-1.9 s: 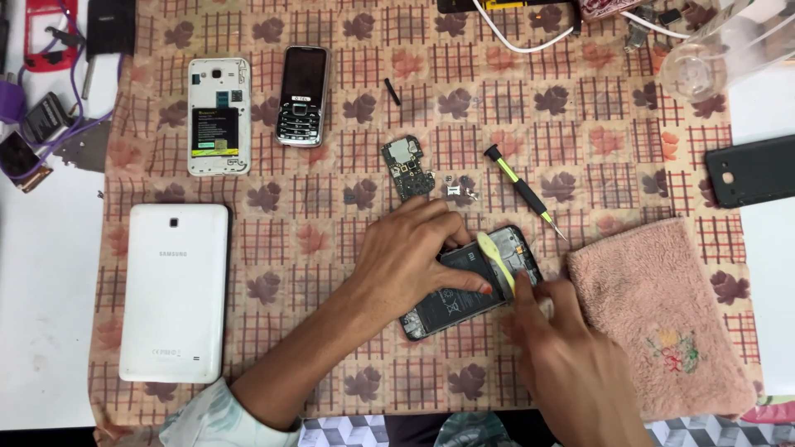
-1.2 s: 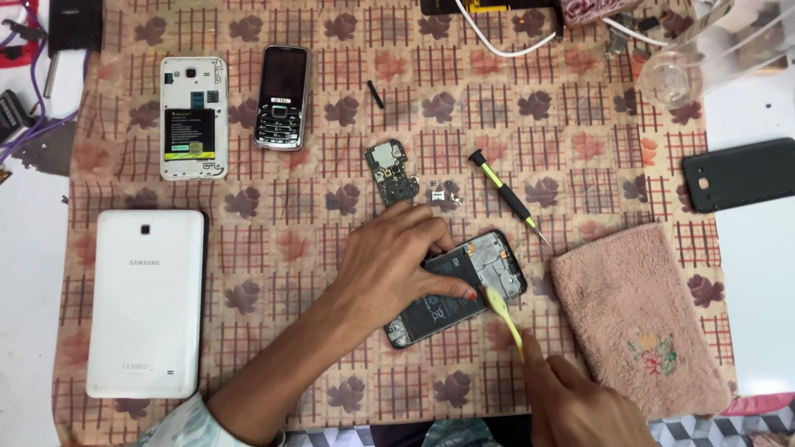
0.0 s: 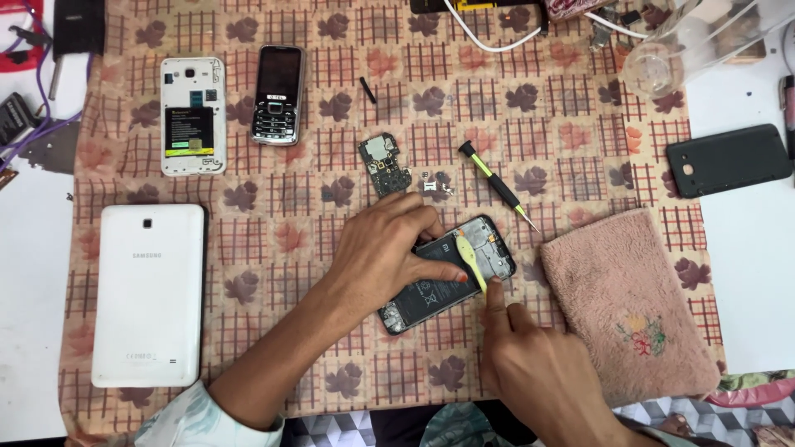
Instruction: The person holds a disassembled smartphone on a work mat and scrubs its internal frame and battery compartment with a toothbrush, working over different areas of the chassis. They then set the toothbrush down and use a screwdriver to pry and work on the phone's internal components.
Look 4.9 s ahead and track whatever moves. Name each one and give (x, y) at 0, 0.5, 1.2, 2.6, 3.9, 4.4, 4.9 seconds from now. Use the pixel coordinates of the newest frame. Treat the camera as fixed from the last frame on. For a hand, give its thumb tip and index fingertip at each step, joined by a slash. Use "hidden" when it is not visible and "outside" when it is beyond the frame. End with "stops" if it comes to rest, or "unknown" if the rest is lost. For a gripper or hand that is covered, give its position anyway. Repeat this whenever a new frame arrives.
yellow and orange toothbrush: (482, 283) (503, 274) (507, 261) stops
left hand: (452, 288)/(431, 242) (454, 293)/(435, 246) (454, 287)/(433, 244) (462, 287)/(453, 226) (462, 296)/(456, 230) (464, 293)/(461, 230) (465, 291)/(462, 228)
right hand: (493, 332)/(495, 279) (500, 317)/(507, 266) (495, 319)/(526, 257) (506, 273)/(508, 263) (500, 277)/(506, 259) (501, 275)/(510, 259) (501, 270)/(507, 253)

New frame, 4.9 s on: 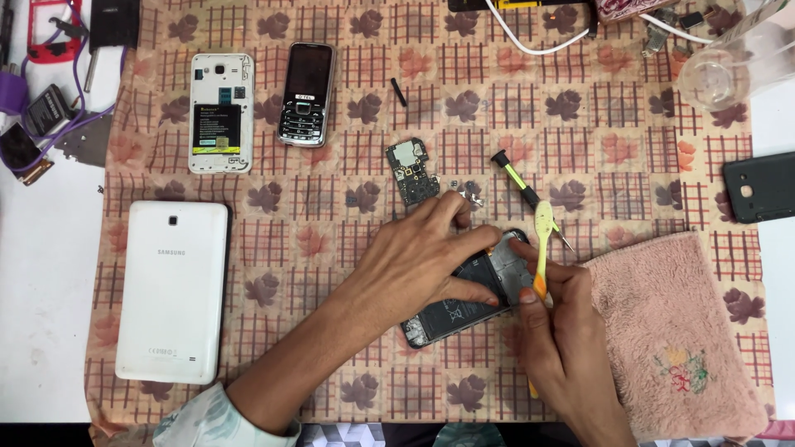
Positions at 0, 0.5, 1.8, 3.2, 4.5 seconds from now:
yellow and orange toothbrush: (540, 283) (542, 284) (511, 270) (783, 417) (535, 305)
left hand: (488, 309)/(488, 243) (491, 309)/(491, 239) (488, 306)/(463, 244) (487, 309)/(457, 249) (488, 312)/(456, 250)
right hand: (528, 290)/(535, 272) (531, 292)/(537, 275) (523, 346)/(518, 278) (676, 352)/(719, 306) (564, 332)/(556, 306)

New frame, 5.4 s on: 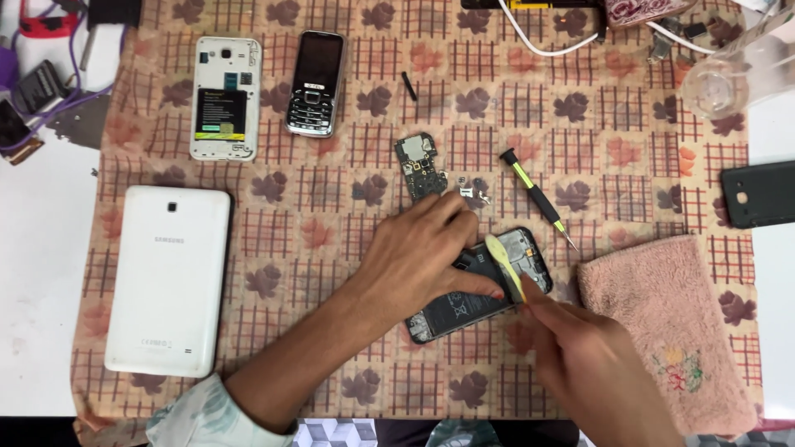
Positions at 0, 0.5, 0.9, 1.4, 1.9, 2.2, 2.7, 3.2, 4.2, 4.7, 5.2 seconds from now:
yellow and orange toothbrush: (517, 283) (528, 325) (534, 339) (521, 307) (503, 263) (499, 258) (537, 260) (500, 265) (656, 321) (562, 176) (554, 202)
right hand: (540, 337)/(519, 284) (553, 379)/(538, 326) (559, 380)/(546, 335) (552, 375)/(539, 303) (535, 360)/(520, 275) (507, 343)/(516, 258) (551, 345)/(550, 277) (525, 340)/(513, 264) (636, 341)/(638, 340) (537, 216)/(557, 217) (536, 224)/(534, 214)

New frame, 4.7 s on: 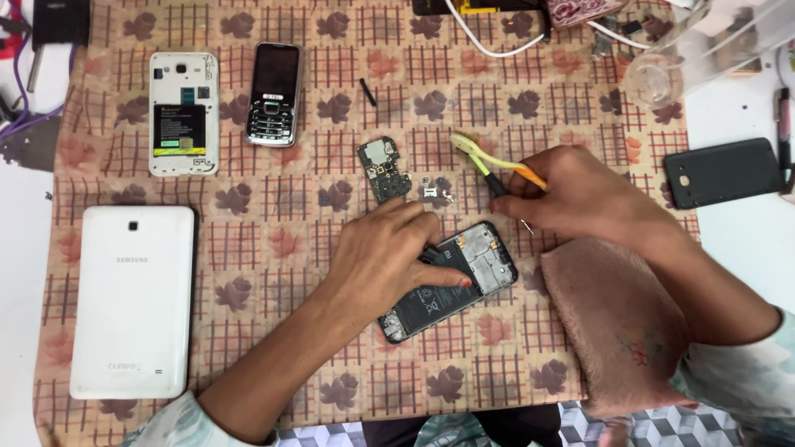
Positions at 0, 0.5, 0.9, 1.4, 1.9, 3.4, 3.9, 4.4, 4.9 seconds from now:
yellow and orange toothbrush: (522, 170) (515, 195) (503, 209) (499, 214) (500, 217) (507, 200) (530, 208) (552, 208) (601, 215)
black and green screwdriver: (494, 185) (494, 183) (472, 197) (473, 202) (468, 210) (480, 192) (496, 204) (517, 201) (550, 207)
right hand: (501, 209)/(521, 209) (500, 217)/(498, 207) (489, 230)/(481, 216) (484, 236)/(476, 226) (488, 234)/(474, 221) (489, 228)/(484, 216) (499, 239)/(500, 214) (518, 225)/(522, 202) (535, 224)/(545, 215)

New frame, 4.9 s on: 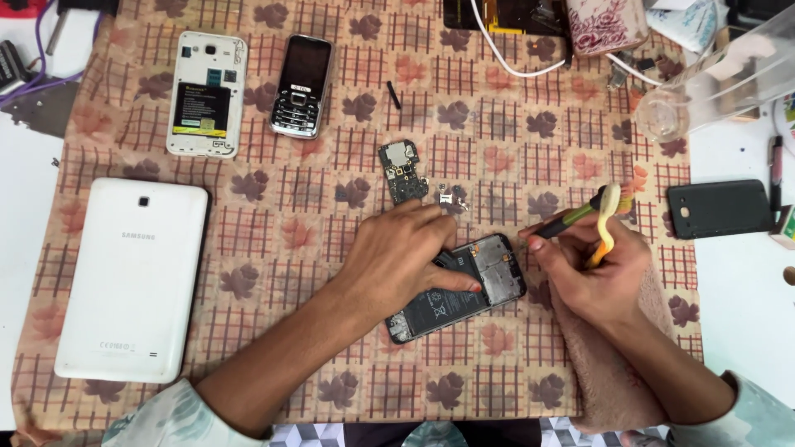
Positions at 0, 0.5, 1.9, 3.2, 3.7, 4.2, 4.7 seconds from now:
yellow and orange toothbrush: (605, 236) (597, 235) (613, 188) (494, 281) (498, 295) (504, 289) (512, 280)
black and green screwdriver: (559, 223) (553, 230) (539, 181) stops
left hand: (463, 294)/(437, 244) (461, 301)/(432, 253) (469, 286)/(441, 233) (457, 247)/(457, 236) (444, 260)/(448, 240) stops
right hand: (540, 239)/(551, 232) (537, 246)/(538, 233) (578, 197)/(606, 155) (503, 342)/(500, 298) (507, 344)/(496, 304) (524, 342)/(510, 307) (526, 324)/(506, 310)

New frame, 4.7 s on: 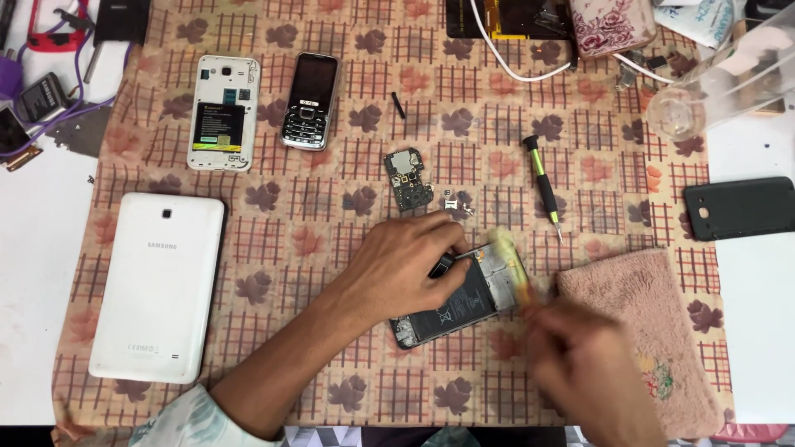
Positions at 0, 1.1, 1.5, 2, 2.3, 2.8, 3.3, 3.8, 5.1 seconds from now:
yellow and orange toothbrush: (520, 286) (511, 303) (508, 310) (513, 328) (513, 308) (533, 328) (532, 351) (532, 293) (530, 281)
disassembled black smartphone with exposed battery: (457, 296) (463, 292) (460, 292) (460, 294) (462, 298) (462, 299) (462, 298) (462, 298) (458, 266)
left hand: (456, 265)/(451, 252) (461, 261)/(454, 255) (461, 263)/(453, 253) (460, 264)/(451, 255) (463, 268)/(455, 260) (463, 266)/(454, 261) (463, 267)/(452, 261) (470, 290)/(456, 251) (462, 303)/(436, 233)
right hand: (535, 331)/(514, 317) (531, 357)/(512, 328) (529, 370)/(512, 325) (536, 389)/(519, 341) (536, 366)/(522, 324) (562, 381)/(544, 355) (550, 398)/(536, 367) (551, 349)/(540, 307) (533, 296)/(511, 240)

